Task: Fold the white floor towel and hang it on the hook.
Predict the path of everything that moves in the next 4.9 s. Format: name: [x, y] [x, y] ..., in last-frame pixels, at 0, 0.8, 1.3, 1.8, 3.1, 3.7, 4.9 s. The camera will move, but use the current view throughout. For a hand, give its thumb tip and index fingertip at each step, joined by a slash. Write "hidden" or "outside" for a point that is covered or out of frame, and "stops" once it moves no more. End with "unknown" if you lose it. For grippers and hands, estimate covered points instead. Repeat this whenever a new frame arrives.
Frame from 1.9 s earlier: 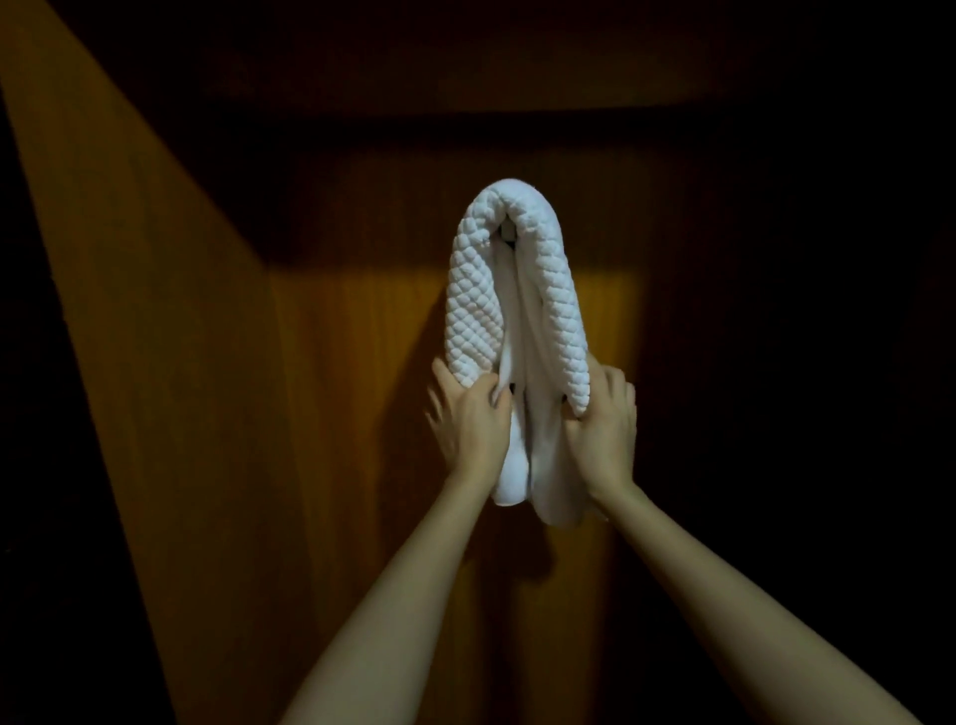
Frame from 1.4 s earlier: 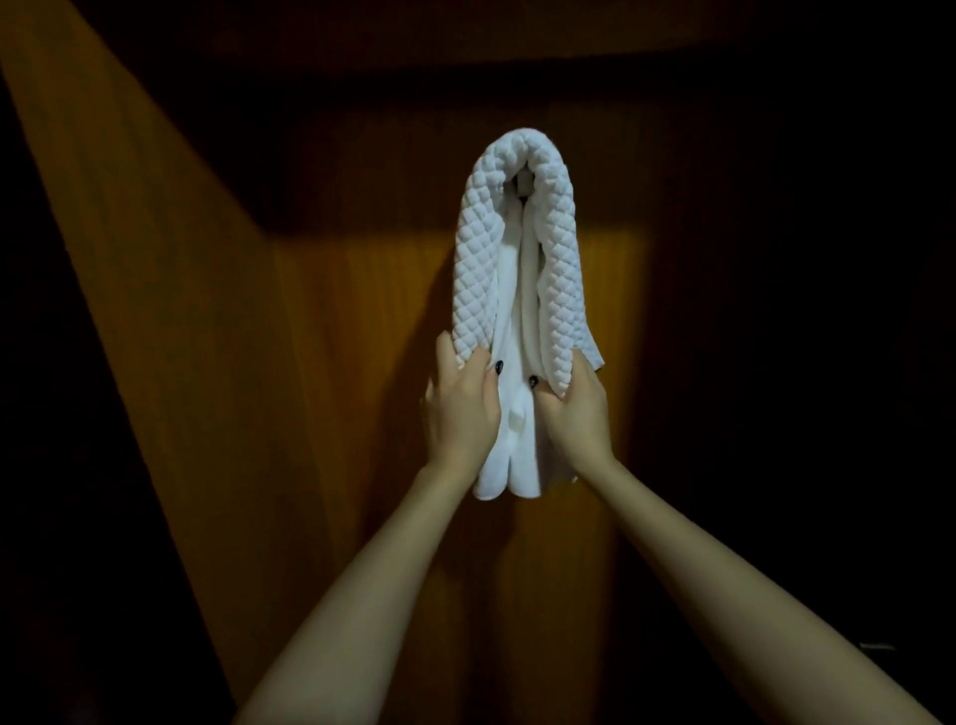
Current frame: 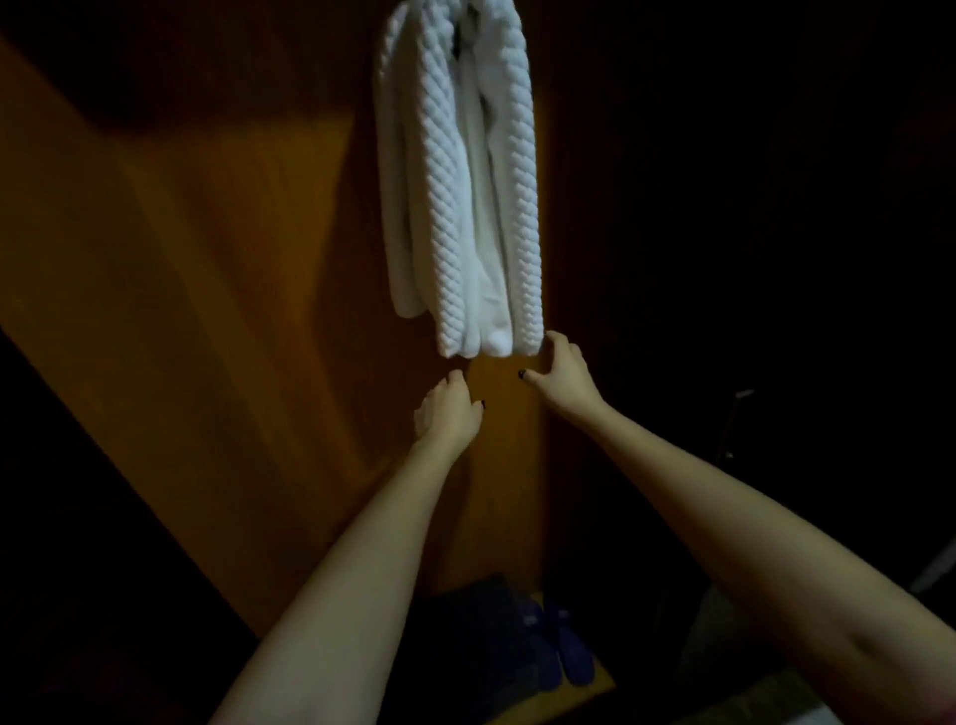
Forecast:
left hand: [478, 395]/[459, 375] outside outside outside outside outside outside
right hand: [523, 373]/[549, 331] outside outside outside outside outside [941, 640]/[885, 629]

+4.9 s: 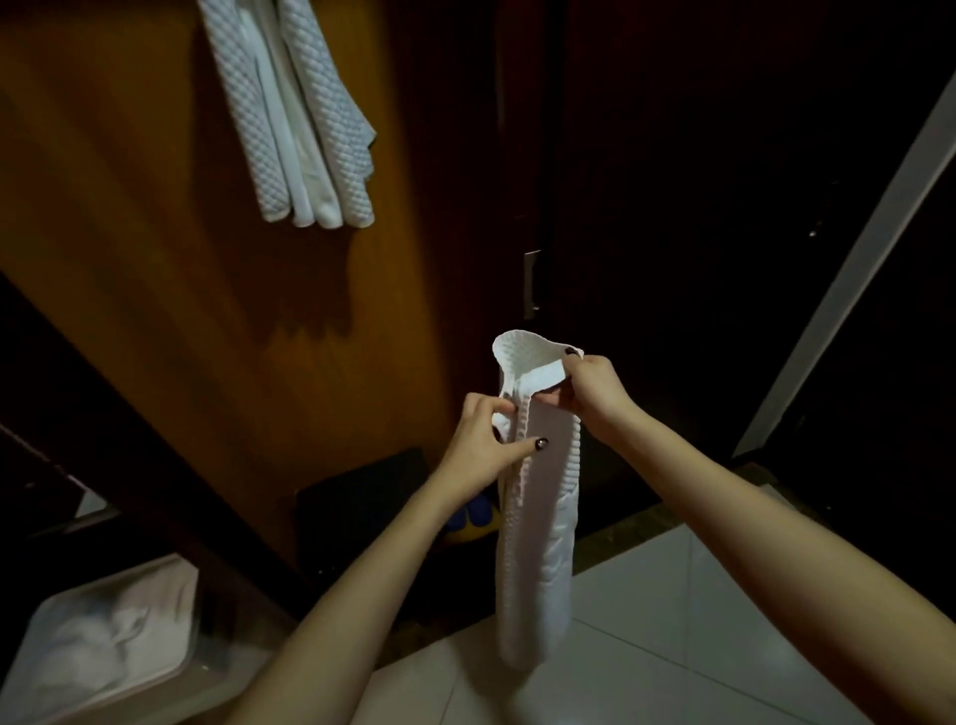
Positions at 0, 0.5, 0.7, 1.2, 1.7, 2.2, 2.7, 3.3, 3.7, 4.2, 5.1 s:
white textured towel: [538, 501] [505, 459] [501, 451] [465, 467] [404, 469] [456, 444] [496, 429] [466, 463] [449, 479] [434, 470] [428, 458]
left hand: [539, 437]/[516, 414] [453, 404]/[456, 406] [449, 385]/[454, 381] [445, 355]/[442, 360] [362, 353]/[360, 357] [353, 405]/[345, 396] [402, 409]/[409, 397] [373, 349]/[367, 355] [358, 358]/[360, 346] [382, 362]/[381, 371] [351, 353]/[345, 360]
right hand: [564, 368]/[546, 372] [558, 334]/[545, 360] [571, 334]/[563, 362] [553, 388]/[530, 371] [503, 367]/[513, 387] [486, 305]/[501, 326] [523, 283]/[537, 307] [553, 315]/[570, 337] [531, 332]/[540, 322] [502, 365]/[502, 360] [518, 337]/[504, 336]

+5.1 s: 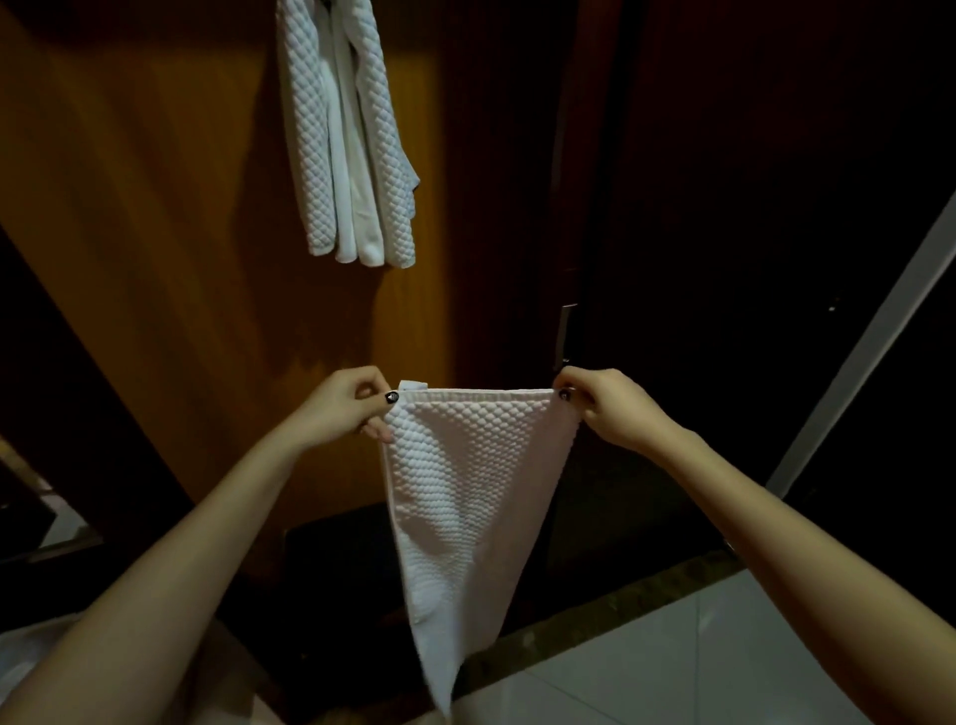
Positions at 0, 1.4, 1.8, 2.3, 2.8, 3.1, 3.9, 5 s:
white textured towel: [471, 516] [538, 543] [517, 511] [482, 532] [518, 523] [556, 528] [496, 472] [505, 391]
left hand: [396, 396]/[390, 403] [520, 401]/[505, 411] [490, 402]/[484, 404] [476, 386]/[476, 384] [489, 398]/[495, 378] [523, 389]/[510, 396] [471, 289]/[458, 273] [505, 233]/[489, 209]
right hand: [569, 392]/[554, 390] [592, 400]/[593, 393] [567, 426]/[544, 428] [490, 433]/[521, 440] [537, 414]/[534, 418] [566, 394]/[575, 398] [547, 308]/[562, 309] [571, 277]/[559, 274]

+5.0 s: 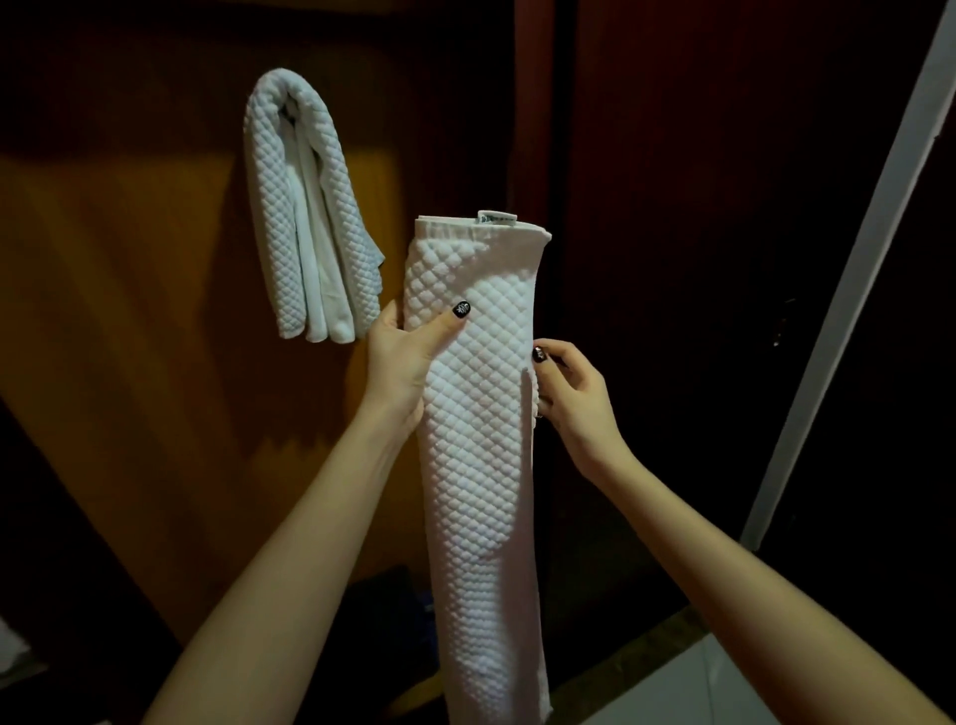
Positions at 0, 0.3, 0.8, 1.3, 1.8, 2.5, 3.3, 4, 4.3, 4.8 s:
white textured towel: [481, 463] [470, 447] [472, 460] [499, 509] [481, 498] [475, 490] [468, 496] [478, 513] stops
left hand: [467, 317]/[451, 296] [449, 308]/[431, 287] [440, 301]/[422, 277] [475, 447]/[477, 431] [450, 412]/[468, 404] [415, 353]/[434, 354] [413, 409]/[441, 408] [439, 434]/[455, 419] [449, 425]/[460, 408] [446, 423]/[458, 407]
right hand: [532, 351]/[521, 347] [504, 350]/[503, 331] [485, 347]/[509, 365] [501, 352]/[514, 367] [535, 470]/[526, 454] [506, 467]/[491, 493] [501, 485]/[503, 519] [522, 476]/[525, 464] [520, 491]/[527, 491] [524, 484]/[540, 496]

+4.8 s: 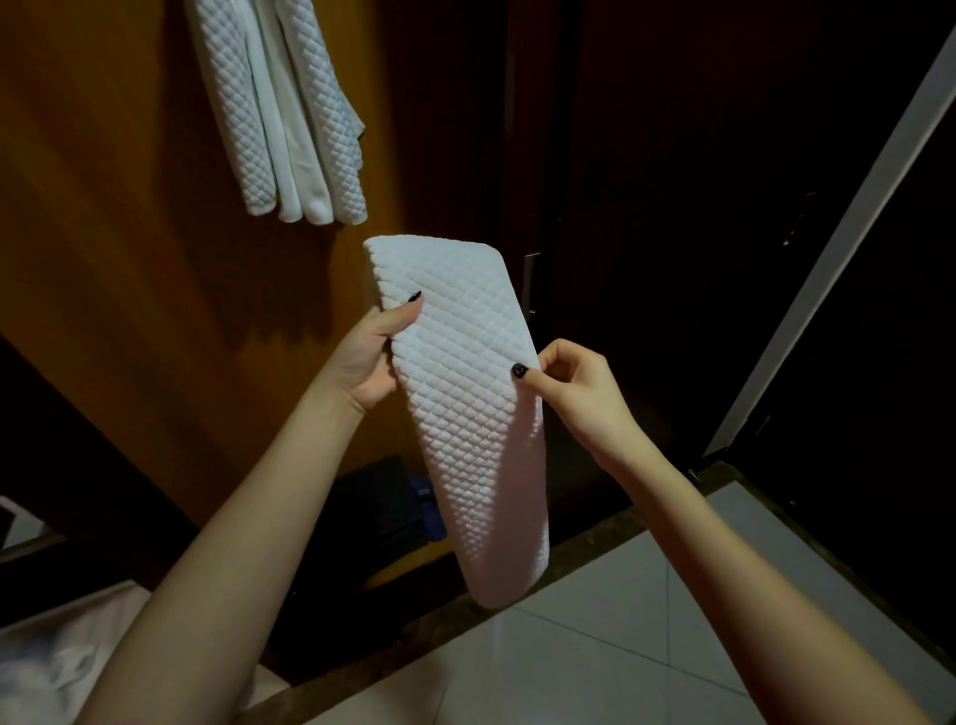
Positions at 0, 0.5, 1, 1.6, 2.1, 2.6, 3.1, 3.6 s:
white textured towel: [466, 389] [497, 420] [456, 378] [427, 303] [448, 292] [440, 309] [395, 236] [279, 18]
left hand: [432, 301]/[446, 287] [427, 321]/[459, 333] [406, 295]/[430, 293] [359, 212]/[394, 220] [387, 174]/[428, 184] [353, 170]/[389, 172] [274, 164]/[290, 155] outside
right hand: [514, 368]/[530, 380] [514, 326]/[500, 321] [506, 391]/[519, 365] [502, 388]/[508, 363] [511, 377]/[504, 378] [511, 367]/[513, 381] [495, 253]/[521, 281] outside/[462, 33]

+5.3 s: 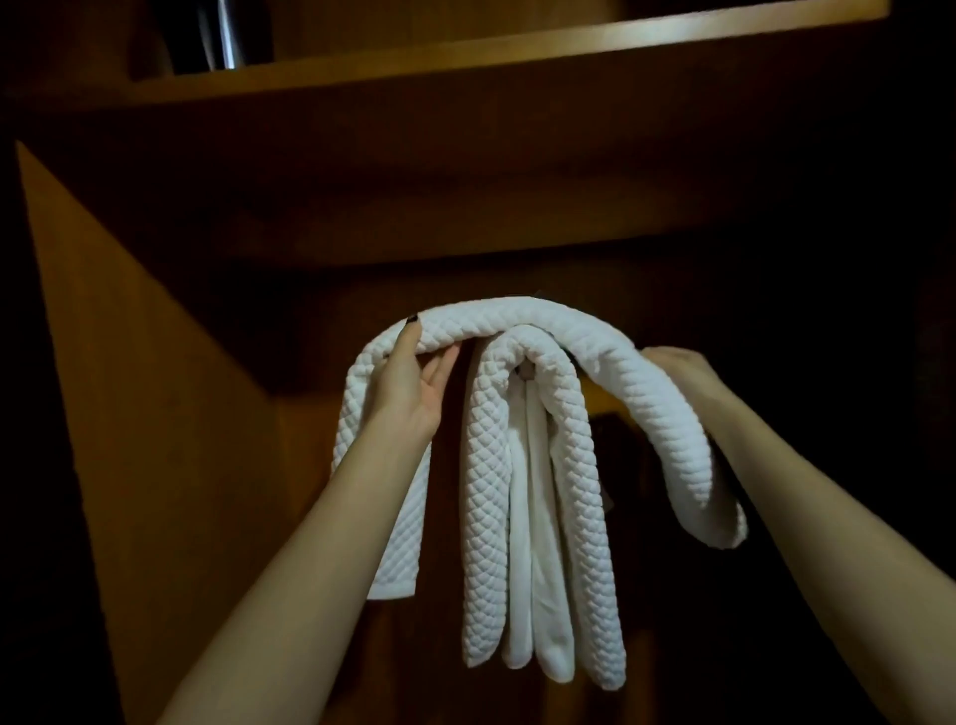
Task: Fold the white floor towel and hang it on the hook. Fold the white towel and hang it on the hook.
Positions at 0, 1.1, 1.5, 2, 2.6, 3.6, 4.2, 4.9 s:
white textured towel: [530, 309] [514, 308] [516, 315] [519, 313] [528, 315] [634, 666] hidden hidden
left hand: [424, 321]/[421, 328] [453, 330]/[461, 313] [472, 354]/[468, 326] [438, 475]/[428, 482] [474, 538]/[477, 517] outside unknown
right hand: [639, 358]/[637, 363] [564, 322]/[560, 316] [589, 356]/[578, 349] [603, 505]/[602, 473] [619, 508]/[608, 464] outside unknown

